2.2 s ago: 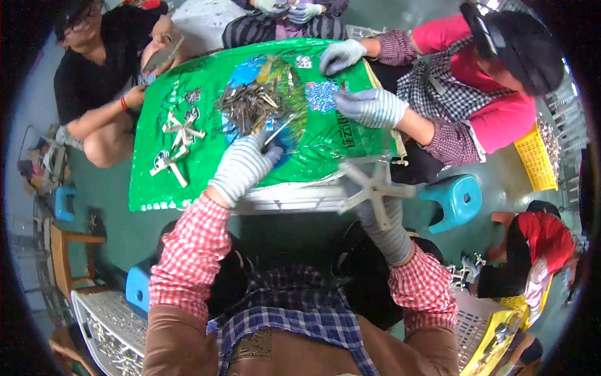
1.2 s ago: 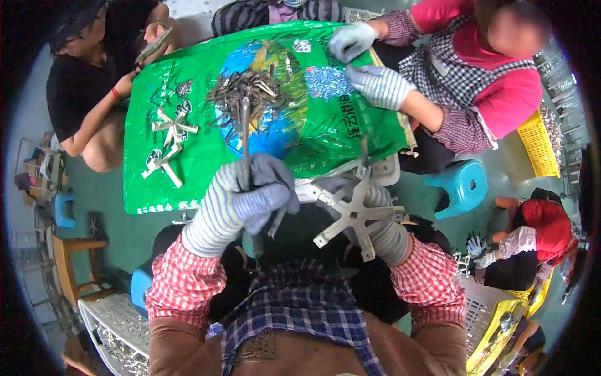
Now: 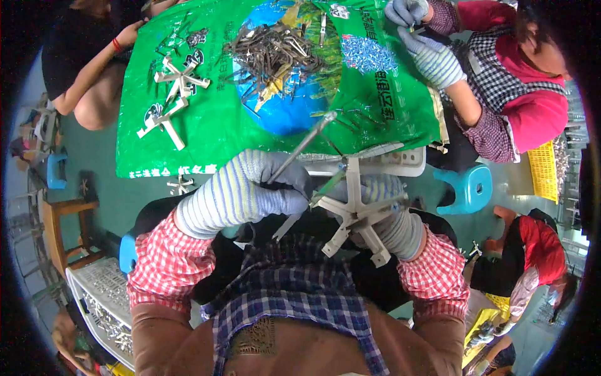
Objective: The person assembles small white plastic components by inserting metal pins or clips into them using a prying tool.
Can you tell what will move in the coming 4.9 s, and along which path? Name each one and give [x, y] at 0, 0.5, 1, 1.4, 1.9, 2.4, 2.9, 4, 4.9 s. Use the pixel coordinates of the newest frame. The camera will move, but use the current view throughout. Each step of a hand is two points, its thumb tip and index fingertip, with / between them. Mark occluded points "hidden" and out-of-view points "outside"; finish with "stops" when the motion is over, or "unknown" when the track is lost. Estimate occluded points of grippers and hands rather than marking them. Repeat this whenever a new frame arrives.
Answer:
white five-armed plastic hub: [355, 216] [355, 197] [389, 172] [418, 153] [403, 176] [397, 184] [396, 184] [374, 197] [407, 180]
teal-handled screwdriver tool: [276, 177] [276, 181] [272, 191] [268, 176] [283, 231] [287, 230] [284, 229] [272, 202] [279, 178]
thin metal strip with pin: [288, 224] [286, 230] [325, 161] [366, 115] [355, 148] [349, 157] [345, 156] [340, 184] [353, 149]
left hand: [302, 200]/[301, 192] [303, 221]/[304, 202] [293, 155]/[309, 172] [264, 171]/[290, 181] [268, 245]/[291, 212] [279, 245]/[297, 212] [277, 242]/[295, 210] [258, 211]/[282, 183] [275, 189]/[279, 172]
right hand: [329, 219]/[323, 192] [346, 216]/[336, 197] [347, 187]/[338, 157] [379, 145]/[377, 126] [373, 154]/[376, 124] [368, 169]/[371, 131] [368, 173]/[368, 132] [377, 186]/[375, 175] [422, 162]/[400, 138]

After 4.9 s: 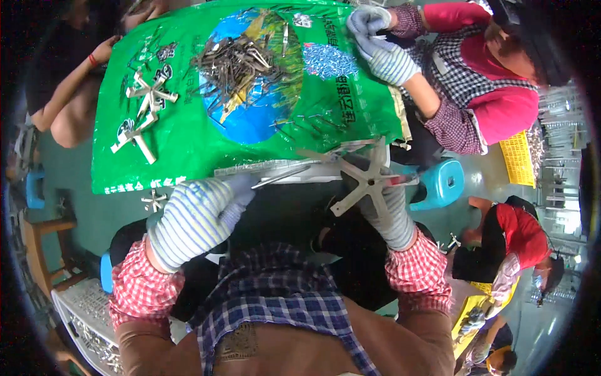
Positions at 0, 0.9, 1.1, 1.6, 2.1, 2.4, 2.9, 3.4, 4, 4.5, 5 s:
white five-armed plastic hub: [371, 182] [351, 198] [346, 197] [338, 205] [333, 215] [331, 216] [370, 172] [366, 177] [348, 185] [320, 191] [319, 203]
teal-handled screwdriver tool: [247, 189] [247, 202] [244, 203] [246, 208] [248, 218] [240, 215] [225, 153] [249, 116] [204, 133] [215, 160] [229, 165]
thin metal strip with pin: [316, 156] [320, 183] [316, 185] [303, 192] [300, 206] [299, 203] [328, 138] [309, 153] [361, 135] [312, 135] hidden
thin metal strip with pin: hidden hidden hidden hidden hidden hidden hidden hidden [235, 158] [250, 198] [262, 200]
left hand: [243, 199]/[246, 183] [245, 211]/[251, 191] [245, 214]/[250, 191] [247, 216]/[255, 196] [251, 223]/[263, 205] [236, 226]/[255, 197] [249, 158]/[242, 136] [268, 119]/[257, 112] [240, 129]/[241, 127] [260, 177]/[262, 169] [269, 177]/[268, 173]
right hand: [385, 164]/[363, 142] [333, 184]/[330, 141] [326, 185]/[322, 148] [340, 182]/[328, 150] [335, 202]/[321, 167] [333, 206]/[325, 174] [380, 158]/[355, 136] [380, 163]/[361, 144] [313, 190]/[302, 155] [325, 162]/[293, 147] [305, 199]/[299, 168]

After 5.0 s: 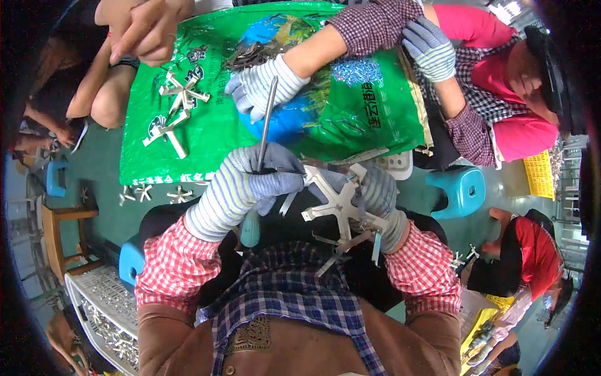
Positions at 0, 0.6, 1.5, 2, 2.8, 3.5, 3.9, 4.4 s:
white five-armed plastic hub: [340, 206] [338, 221] [363, 184] [365, 191] [359, 196] [352, 211] [345, 219] [346, 224]
teal-handled screwdriver tool: [260, 166] [269, 187] [232, 159] [272, 233] [268, 234] [264, 232] [259, 222] [264, 227]
thin metal strip with pin: [289, 200] [279, 226] [303, 166] [324, 176] [323, 195] [309, 212] [310, 212] hidden
left hand: [296, 180]/[296, 176] [293, 217]/[294, 206] [234, 130]/[266, 148] [278, 233]/[297, 219] [272, 239]/[294, 228] [271, 234]/[292, 226] [260, 230]/[277, 202] [273, 229]/[290, 221]
right hand: [327, 201]/[323, 172] [325, 229]/[313, 212] [376, 163]/[340, 148] [369, 165]/[354, 148] [347, 179]/[333, 150] [345, 190]/[327, 173] [344, 205]/[336, 192] [351, 208]/[334, 182]

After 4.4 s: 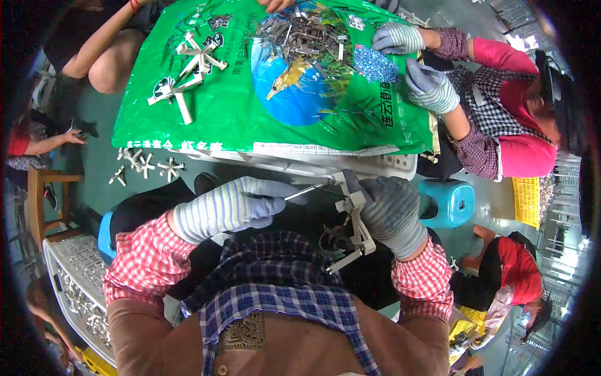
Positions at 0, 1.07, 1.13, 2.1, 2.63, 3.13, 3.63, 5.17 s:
white five-armed plastic hub: [354, 213] [391, 187] [392, 187] [356, 183] [351, 194] [339, 203] [369, 176] [381, 186]
teal-handled screwdriver tool: [268, 206] [289, 107] [288, 107] [266, 151] [270, 151] [276, 169] [251, 134] [264, 222]
thin metal strip with pin: hidden [386, 132] [390, 133] [337, 130] [338, 137] [347, 163] [342, 122] hidden
thin metal strip with pin: hidden hidden hidden [302, 189] [303, 190] [282, 212] [336, 149] [342, 166]
left hand: [278, 209]/[296, 203] [323, 110]/[307, 101] [320, 110]/[306, 101] [309, 170]/[305, 162] [313, 170]/[308, 162] [301, 196]/[300, 185] [290, 124]/[293, 138] [258, 237]/[275, 204]
right hand: [360, 198]/[348, 169] [414, 170]/[387, 146] [415, 171]/[392, 145] [348, 172]/[332, 145] [337, 185]/[336, 159] [337, 200]/[333, 172] [346, 179]/[339, 156] [392, 169]/[368, 138]

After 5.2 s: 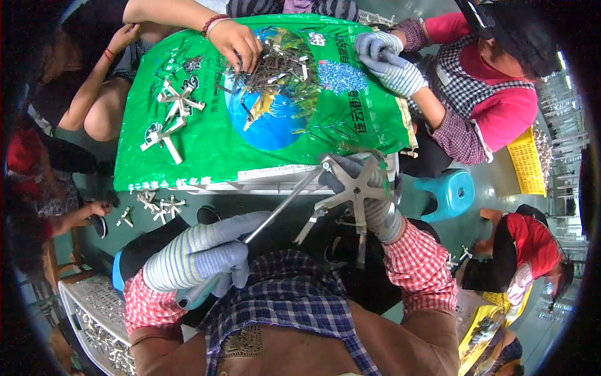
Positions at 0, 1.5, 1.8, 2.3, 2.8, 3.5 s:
white five-armed plastic hub: [357, 190] [344, 194] [347, 201] [341, 215] [336, 216] [340, 206]
teal-handled screwdriver tool: [250, 239] [241, 239] [245, 242] [241, 231] [238, 220] [236, 214]
thin metal strip with pin: [316, 179] [295, 184] [299, 194] [299, 209] hidden hidden
left hand: [244, 252]/[260, 222] [235, 243]/[257, 224] [242, 246]/[260, 230] [240, 239]/[255, 221] [235, 230]/[250, 207] [239, 226]/[251, 201]
right hand: [363, 172]/[336, 148] [339, 191]/[326, 174] [340, 189]/[327, 170] [343, 201]/[323, 180] [327, 222]/[324, 200] [338, 213]/[330, 200]

